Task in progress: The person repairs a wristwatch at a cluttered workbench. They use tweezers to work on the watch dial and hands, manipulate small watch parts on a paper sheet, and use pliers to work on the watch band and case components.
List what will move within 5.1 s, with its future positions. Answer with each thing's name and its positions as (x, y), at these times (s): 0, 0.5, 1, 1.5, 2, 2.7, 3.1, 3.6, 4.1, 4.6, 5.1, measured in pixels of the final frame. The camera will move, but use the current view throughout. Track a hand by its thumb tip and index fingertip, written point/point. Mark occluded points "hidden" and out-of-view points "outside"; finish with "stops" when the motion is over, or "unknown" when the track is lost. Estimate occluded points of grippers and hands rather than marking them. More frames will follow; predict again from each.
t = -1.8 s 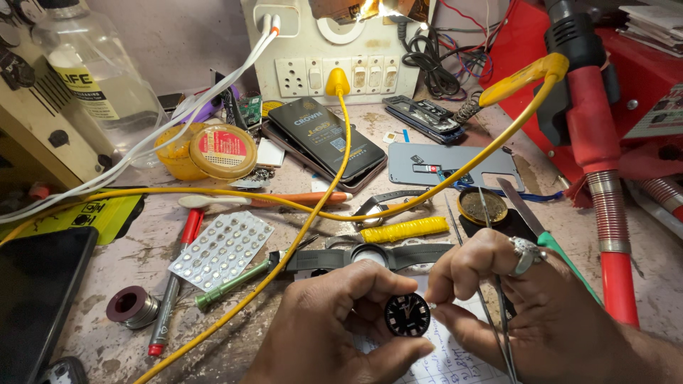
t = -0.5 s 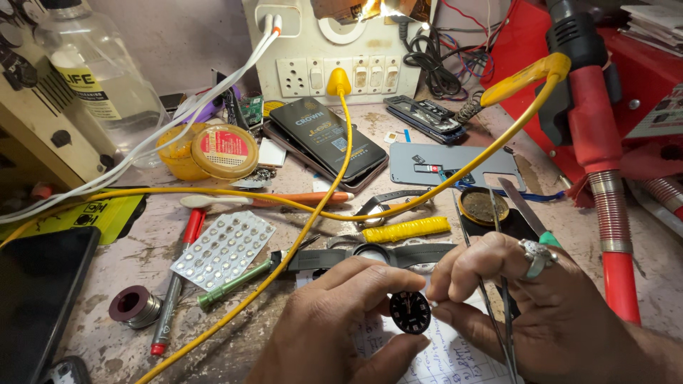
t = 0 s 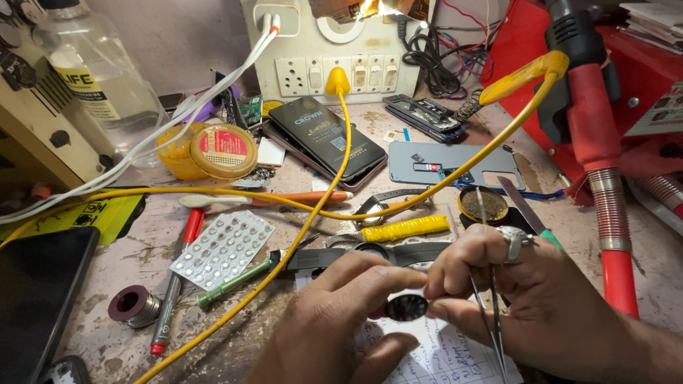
black watch dial with movement: (407, 307) (408, 287) (420, 249) (476, 208) (464, 211) (451, 301) (420, 329) (427, 339) (427, 344) (421, 342) (421, 342)
black watch case with rubber strap: (369, 254) (369, 254) (369, 260) (391, 274) (402, 302) (416, 338) (423, 342) (427, 343) (426, 347) (421, 344) (408, 330)
metal tweezers: (488, 299) (486, 291) (489, 267) (581, 249) (571, 243) (551, 287) (481, 319) (490, 319) (488, 308) (561, 249) (541, 240)
left hand: (409, 346)/(416, 281) (374, 283)/(384, 262) (363, 292)/(352, 232) (394, 302)/(394, 236) (413, 319)/(383, 292) (401, 357)/(386, 291) (404, 350)/(403, 274) (408, 352)/(408, 282) (409, 357)/(408, 279) (395, 353)/(410, 274) (369, 276)/(373, 228)
right hand: (444, 317)/(457, 298) (442, 310)/(457, 288) (452, 272)/(463, 246) (507, 234)/(554, 209) (506, 238)/(544, 207) (518, 350)/(526, 331) outside/(469, 360) outside/(482, 365) (491, 380)/(483, 358) (537, 261)/(476, 255) (478, 289)/(465, 254)

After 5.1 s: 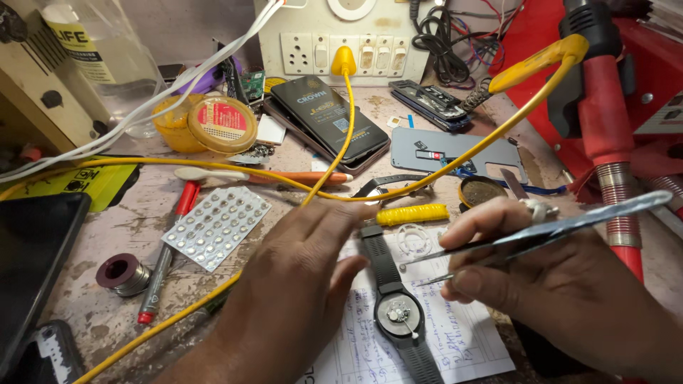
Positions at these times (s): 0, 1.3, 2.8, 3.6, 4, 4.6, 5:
metal tweezers: (539, 235) (496, 258) (482, 262) (473, 262) stops
thin watch stem with crown: (412, 331) (391, 321) hidden hidden hidden hidden hidden
left hand: (364, 260)/(370, 212) (381, 337)/(369, 325) (375, 325)/(362, 328) (363, 320)/(353, 325) (362, 326)/(351, 329) (366, 333)/(359, 319) (371, 332)/(357, 322)
right hand: (471, 280)/(461, 245) (445, 298)/(445, 288) (434, 305)/(433, 291) (430, 302)/(425, 289) (427, 308)/(424, 297) stops

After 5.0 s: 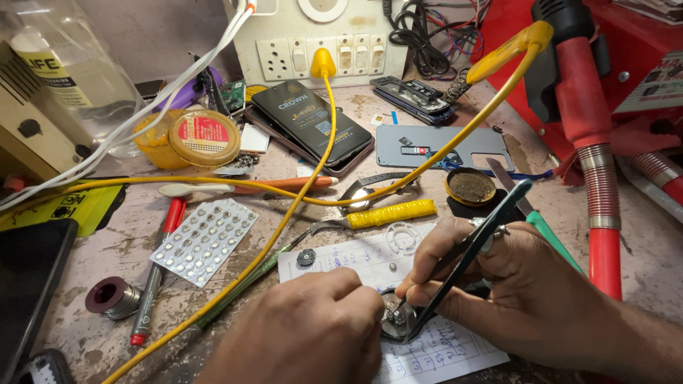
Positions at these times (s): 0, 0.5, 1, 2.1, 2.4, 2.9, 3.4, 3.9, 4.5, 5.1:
metal tweezers: (465, 256) (465, 254) (465, 256) (464, 260) (465, 260) (492, 228) (508, 176) (503, 189) (472, 199) (466, 210)
left hand: (371, 332)/(355, 323) (370, 333)/(357, 327) (369, 334)/(354, 331) (369, 338)/(353, 325) (367, 337)/(353, 322) (340, 307)/(330, 295) (333, 279)/(327, 270) (335, 278)/(339, 238) (313, 248)/(319, 224) (335, 273)/(336, 250)
right hand: (423, 304)/(418, 291) (427, 301)/(419, 292) (422, 303)/(419, 290) (420, 306)/(417, 291) (420, 306)/(418, 294) (438, 276)/(425, 271) (505, 228)/(465, 204) (517, 219)/(480, 201) (500, 214)/(479, 198) (476, 223)/(474, 207)

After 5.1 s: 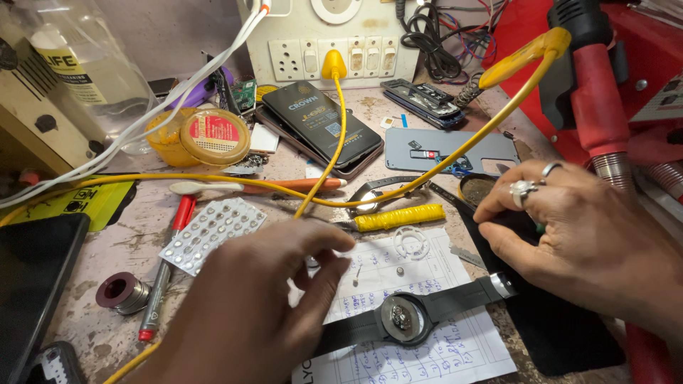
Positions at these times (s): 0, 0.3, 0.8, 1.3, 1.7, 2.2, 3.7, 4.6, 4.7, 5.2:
black watch dial with movement: (400, 318) (400, 318) (400, 318) (410, 317) (415, 316) (410, 309) stops
black watch case with rubber strap: (403, 319) (403, 319) (406, 321) (403, 321) (405, 318) (395, 305) (388, 365) (301, 152) (308, 169) (389, 314)
metal tweezers: (464, 206) (464, 206) (464, 206) (464, 206) (464, 206) (464, 206) (464, 206) (464, 206) (464, 206) (474, 187)
left hand: (341, 275)/(342, 252) (382, 367)/(362, 284) (373, 354)/(371, 264) (378, 350)/(376, 260) (379, 347)/(376, 261) (386, 323)/(373, 255) outside/(341, 355) (232, 181)/(234, 164) (245, 188)/(246, 170) (326, 306)/(330, 290)
right hand: (485, 229)/(483, 212) (438, 329)/(408, 271) (415, 351)/(391, 312) (415, 347)/(404, 315) (420, 352)/(403, 312) (434, 345)/(399, 278) (481, 383)/(479, 334) (479, 228)/(490, 209) (480, 236)/(488, 218) (502, 209)/(509, 203)

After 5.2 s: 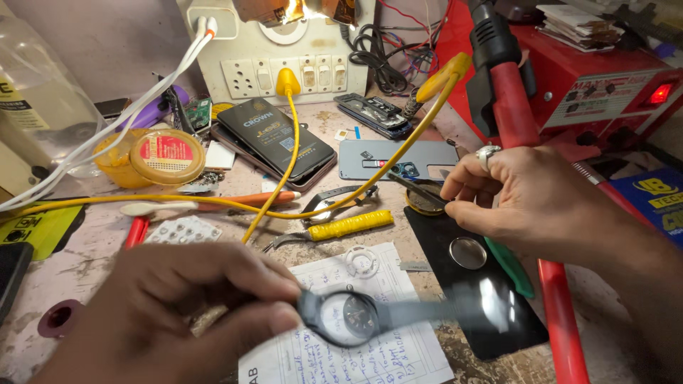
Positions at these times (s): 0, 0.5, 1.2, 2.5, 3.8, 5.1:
black watch case with rubber strap: (346, 318) (366, 372) (354, 372) stops
metal tweezers: (422, 192) (411, 214) hidden (419, 222) stops
yellow-handled curved tweezers: (346, 226) (346, 226) (362, 221) (448, 185) stops
small green screwdriver: (191, 308) (191, 308) (191, 308) (217, 243) hidden hidden
left hand: (283, 316)/(287, 300) outside/(316, 368) (219, 301)/(194, 280) (276, 308)/(280, 273) (271, 340)/(276, 259) (255, 312)/(271, 238)
right hand: (450, 211)/(457, 205) (449, 235)/(445, 222) (396, 226)/(385, 209) (421, 271)/(410, 254) (384, 284)/(375, 252) (531, 212)/(523, 200)

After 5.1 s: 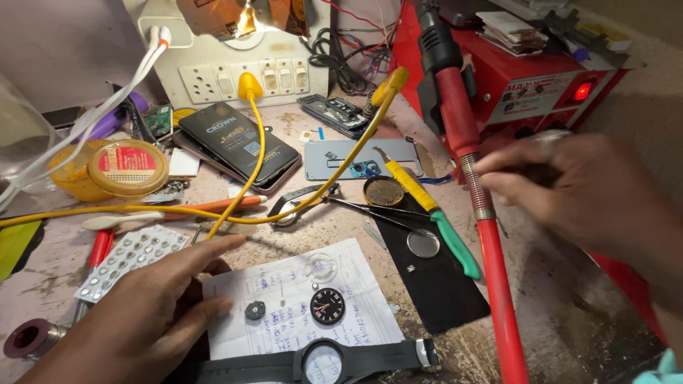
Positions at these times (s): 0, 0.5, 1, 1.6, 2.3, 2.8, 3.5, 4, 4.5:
silver wristwatch with thin dark strap: (285, 211) (285, 211) (285, 211) (285, 211) (295, 211) (351, 127) (312, 191) stops
blister pack of button cells: (130, 259) (130, 259) (130, 259) (130, 259) (152, 259) (80, 214) (130, 253) (132, 244) (132, 244)
handwritten paper sheet: (304, 309) (275, 310) (263, 316) (306, 334) (294, 329) stops
left hand: (231, 313)/(243, 240) (204, 311)/(215, 233) (194, 305)/(206, 238) (242, 306)/(253, 234) (173, 282)/(137, 255) (91, 213)/(77, 194) (145, 237)/(143, 205) (209, 296)/(200, 242) (185, 282)/(188, 273)
right hand: (482, 201)/(476, 190) (461, 258)/(466, 240) (405, 326)/(392, 296) (382, 305)/(377, 279) (327, 204)/(316, 191) (377, 120)/(364, 138) (342, 171)/(333, 161) (309, 320)/(303, 309) (323, 250)/(314, 240)

